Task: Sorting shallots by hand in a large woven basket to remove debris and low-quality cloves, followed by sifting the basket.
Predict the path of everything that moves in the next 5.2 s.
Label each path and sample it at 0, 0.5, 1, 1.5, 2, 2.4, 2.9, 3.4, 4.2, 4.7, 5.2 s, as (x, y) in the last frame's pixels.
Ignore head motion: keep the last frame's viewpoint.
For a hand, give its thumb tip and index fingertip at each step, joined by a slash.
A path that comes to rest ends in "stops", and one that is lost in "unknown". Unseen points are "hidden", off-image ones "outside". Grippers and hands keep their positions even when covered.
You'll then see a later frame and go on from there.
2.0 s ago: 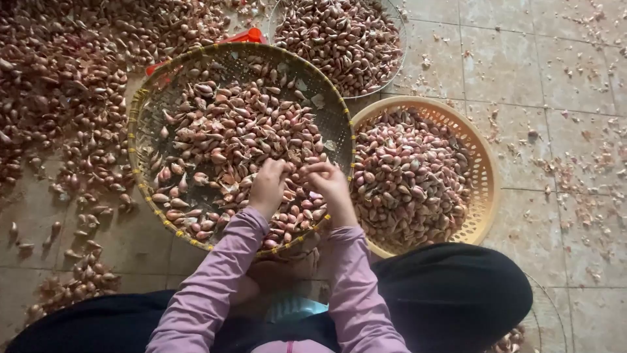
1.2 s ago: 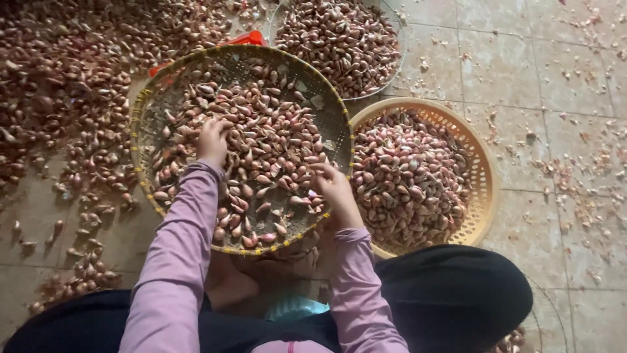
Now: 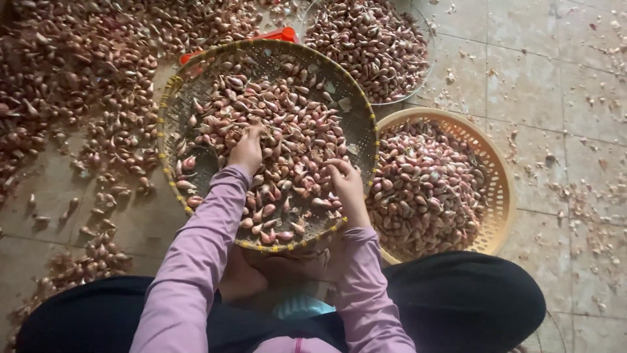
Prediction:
handful of pink shallots: hidden hidden hidden hidden hidden (270, 198) (273, 201) (285, 200) (271, 196) (276, 201) (288, 193)
left hand: (262, 138)/(268, 133) (268, 142)/(260, 120) (271, 205)/(261, 209) (250, 186)/(258, 186) (252, 224)/(258, 215) (260, 199)/(267, 189) (275, 207)/(269, 203) (262, 180)/(262, 174) (271, 194)/(268, 193) (258, 180)/(255, 179) (252, 205)/(252, 198)
right hand: (332, 166)/(327, 162) (296, 189)/(296, 185) (292, 190)/(292, 186) (264, 201)/(265, 184) (299, 179)/(292, 189) (269, 197)/(273, 190) (266, 203)/(270, 196) (273, 204)/(278, 199) (267, 202)/(266, 185) (272, 200)/(272, 199) (291, 179)/(285, 192)

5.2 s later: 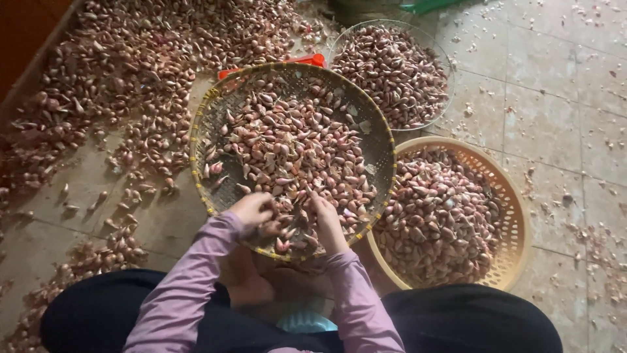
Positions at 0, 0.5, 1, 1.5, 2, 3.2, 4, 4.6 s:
handful of pink shallots: (310, 205) (309, 209) (299, 205) (330, 206) (344, 197) (357, 198) (328, 202) (329, 200)
left hand: (271, 216)/(272, 209) (294, 188)/(291, 185) (297, 195)/(292, 191) (286, 223)/(298, 203) (288, 178)/(290, 169) (291, 186)/(292, 180) (297, 156)/(290, 157) (271, 173)/(266, 164)
right hand: (314, 192)/(307, 204) (307, 204)/(309, 193) (295, 203)/(294, 200) (331, 193)/(329, 190) (340, 188)/(342, 192) (375, 182)/(370, 177) (320, 193)/(327, 195) (329, 189)/(331, 182)

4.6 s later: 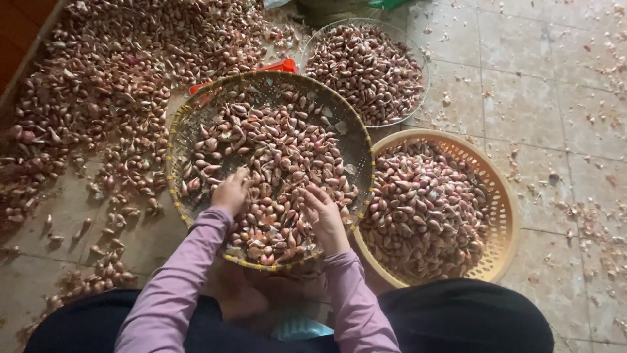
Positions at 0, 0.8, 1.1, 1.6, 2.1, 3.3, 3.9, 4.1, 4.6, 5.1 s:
handful of pink shallots: (309, 204) (301, 205) (294, 211) (299, 209) (304, 207) (287, 206) (304, 207) (288, 208) (310, 205) (300, 207)
left hand: (254, 182)/(248, 173) (205, 161)/(212, 161) (255, 200)/(257, 195) (277, 210)/(291, 199) (273, 237)/(280, 231) (290, 208)/(286, 207) (284, 202)/(291, 197) (289, 204)/(288, 205) (273, 206)/(273, 201) (279, 202)/(282, 199)
right hand: (308, 193)/(309, 186) (294, 205)/(292, 193) (285, 213)/(282, 201) (287, 203)/(283, 187) (308, 184)/(307, 203) (287, 201)/(283, 194) (301, 205)/(303, 192) (284, 211)/(283, 196) (309, 193)/(302, 203) (298, 205)/(297, 192)

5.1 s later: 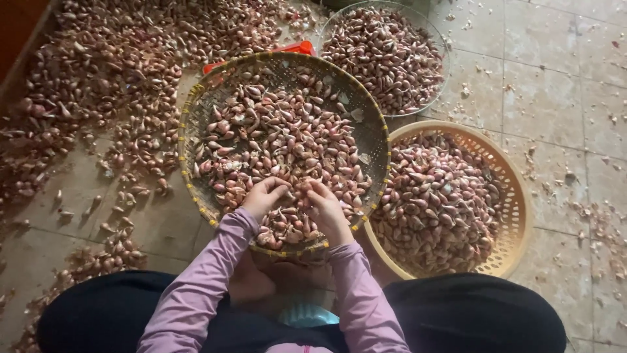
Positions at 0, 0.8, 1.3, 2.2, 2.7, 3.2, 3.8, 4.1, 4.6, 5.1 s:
handful of pink shallots: (310, 194) (308, 200) (317, 202) (293, 202) (307, 199) (302, 198) (303, 199) (309, 196) (408, 185) hidden
left hand: (288, 188)/(291, 184) (272, 221)/(271, 218) (230, 183)/(226, 166) (285, 199)/(287, 199) (239, 159)/(231, 155) (255, 175)/(261, 170) (269, 171)/(266, 169) (257, 179)/(256, 167) (261, 169)/(263, 167) (274, 127)/(265, 130)
right hand: (308, 192)/(307, 178) (306, 189)/(304, 181) (311, 184)/(317, 185) (288, 194)/(286, 188) (301, 190)/(300, 192) (297, 186)/(294, 178) (302, 179)/(296, 174) (306, 180)/(304, 175) (434, 197)/(416, 194) (298, 206)/(309, 170)

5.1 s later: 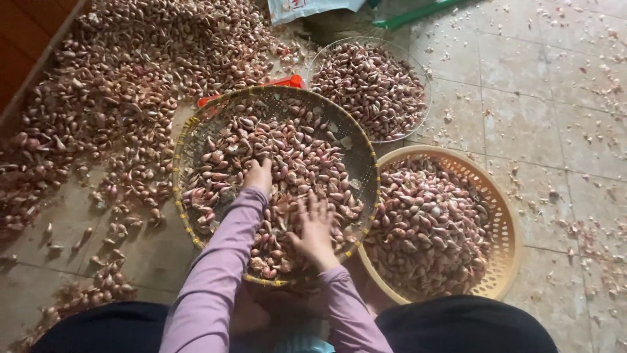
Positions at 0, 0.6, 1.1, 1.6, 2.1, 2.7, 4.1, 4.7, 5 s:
handful of pink shallots: hidden (291, 216) (311, 221) (321, 221) (360, 225) (368, 211) (343, 211) (329, 211) (318, 213)
left hand: (265, 160)/(257, 163) (292, 210)/(289, 209) (284, 197)/(284, 192) (311, 197)/(307, 199) (295, 207)/(294, 182) (324, 190)/(329, 184) (290, 170)/(298, 164) (242, 193)/(235, 182) (262, 193)/(256, 190)
right hand: (289, 235)/(299, 199) (287, 216)/(286, 206) (311, 211)/(302, 211) (311, 212)/(311, 217) (366, 212)/(375, 210) (371, 204)/(380, 191) (343, 212)/(338, 200) (321, 214)/(320, 208) (306, 216)/(306, 209)

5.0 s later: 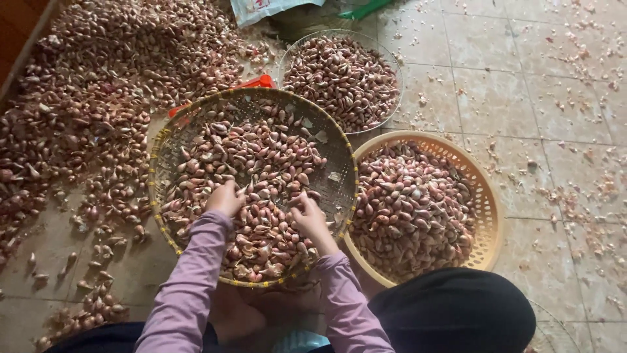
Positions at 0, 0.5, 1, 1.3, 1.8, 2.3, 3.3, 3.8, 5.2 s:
handful of pink shallots: (299, 207) (275, 217) (274, 218) (267, 219) (377, 196) hidden hidden hidden hidden
left hand: (242, 195)/(236, 193) (265, 206)/(266, 203) (277, 208)/(271, 193) (259, 210)/(264, 206) (279, 234)/(272, 207) (220, 185)/(223, 172) (264, 213)/(267, 204) (252, 210)/(255, 196) (264, 214)/(268, 206)
right hand: (287, 212)/(286, 204) (281, 206)/(271, 212) (268, 217)/(266, 204) (267, 218)/(261, 215) (394, 193)/(386, 183) (303, 204)/(301, 191) (281, 210)/(276, 202) (267, 220)/(257, 218) (270, 211)/(270, 202)

